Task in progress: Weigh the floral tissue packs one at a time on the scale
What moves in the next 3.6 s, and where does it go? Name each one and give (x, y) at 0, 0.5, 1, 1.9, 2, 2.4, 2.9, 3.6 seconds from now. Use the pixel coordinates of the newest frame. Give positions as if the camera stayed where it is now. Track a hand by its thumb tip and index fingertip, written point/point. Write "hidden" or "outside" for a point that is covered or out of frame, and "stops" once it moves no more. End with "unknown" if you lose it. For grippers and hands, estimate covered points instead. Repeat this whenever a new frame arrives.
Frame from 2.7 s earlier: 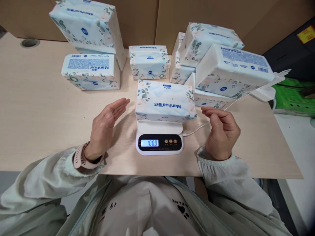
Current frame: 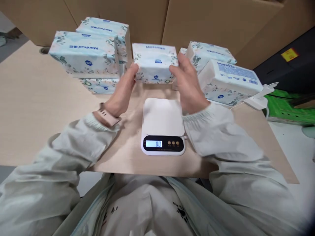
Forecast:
floral tissue pack: (155, 64) (169, 106) stops
left hand: (140, 62)/(153, 58) (135, 119)/(143, 100) (125, 115)/(139, 101) (126, 115)/(142, 101) stops
right hand: (168, 69)/(176, 54) (198, 131)/(202, 109) (207, 121)/(198, 111) (203, 124)/(197, 114) (202, 124)/(196, 115) (203, 125)/(198, 115) (204, 124)/(198, 115) (202, 124)/(198, 112)

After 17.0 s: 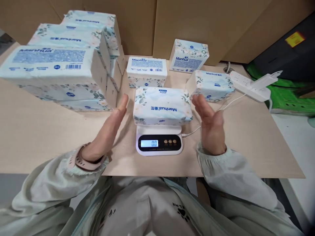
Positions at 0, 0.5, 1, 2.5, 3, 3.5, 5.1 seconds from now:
floral tissue pack: (162, 106) (162, 106) (162, 106) (156, 39) (149, 46) stops
floral tissue pack: (211, 86) (211, 86) (211, 86) (211, 86) (211, 86) (219, 72) (162, 105)
left hand: (117, 106)/(129, 92) (108, 99)/(131, 93) (104, 99)/(131, 94) (147, 40)/(141, 14) (182, 53)/(174, 38) unknown
right hand: (220, 108)/(198, 95) (241, 104)/(203, 98) (239, 101)/(205, 101) (166, 60)/(170, 45) (228, 67)/(219, 70) (248, 78)/(231, 87) (209, 109)/(194, 105)

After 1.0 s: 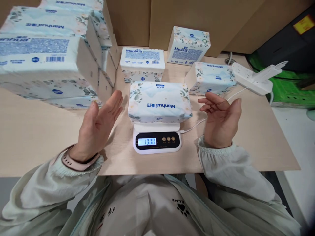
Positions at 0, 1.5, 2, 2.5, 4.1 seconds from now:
floral tissue pack: (159, 102) (150, 24) (142, 34) stops
floral tissue pack: (211, 78) (211, 78) (211, 78) (220, 64) (159, 102)
left hand: (94, 97)/(125, 91) (138, 24)/outside (180, 41)/(171, 23) unknown
right hand: (242, 96)/(205, 96) (163, 50)/(166, 34) (231, 58)/(220, 62) (251, 70)/(233, 81) (209, 105)/(193, 101)

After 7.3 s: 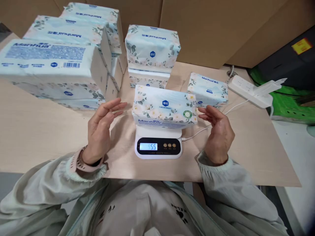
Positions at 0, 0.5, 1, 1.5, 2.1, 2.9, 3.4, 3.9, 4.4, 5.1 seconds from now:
floral tissue pack: (152, 47) (152, 47) (152, 47) (152, 47) (152, 47) (152, 47) (152, 47) (152, 47) (157, 41) (165, 108)
floral tissue pack: (165, 107) (165, 107) (165, 107) (165, 107) (164, 107) (227, 73) (230, 71) (218, 51) stops
left hand: (115, 111)/(120, 100) (114, 113)/(121, 103) (113, 111)/(121, 105) (114, 111)/(122, 107) (107, 106)/(124, 101) (213, 90)/(212, 69) (210, 77)/(211, 55) (156, 62)/(160, 46) (135, 39)/(139, 27) (111, 111)/(121, 101)
right hand: (216, 120)/(208, 106) (215, 120)/(203, 109) (214, 120)/(200, 111) (212, 120)/(196, 112) (209, 118)/(195, 109) (235, 91)/(254, 85) (210, 92)/(213, 93) (206, 73)/(201, 83) (185, 40)/(173, 43) (213, 118)/(196, 108)

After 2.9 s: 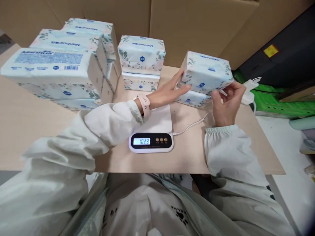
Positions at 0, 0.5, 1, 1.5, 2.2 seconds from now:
floral tissue pack: (142, 54) (142, 54) (142, 54) (146, 48) (156, 106)
floral tissue pack: (206, 73) (210, 72) (196, 55) stops
left hand: (195, 87)/(194, 70) (193, 77)/(194, 59) (145, 66)/(146, 52) (125, 47)/(128, 38) (106, 107)/(115, 99)
right hand: (215, 88)/(230, 83) (195, 91)/(199, 92) (191, 75)/(189, 83) (167, 47)/(159, 50) (197, 111)/(183, 104)

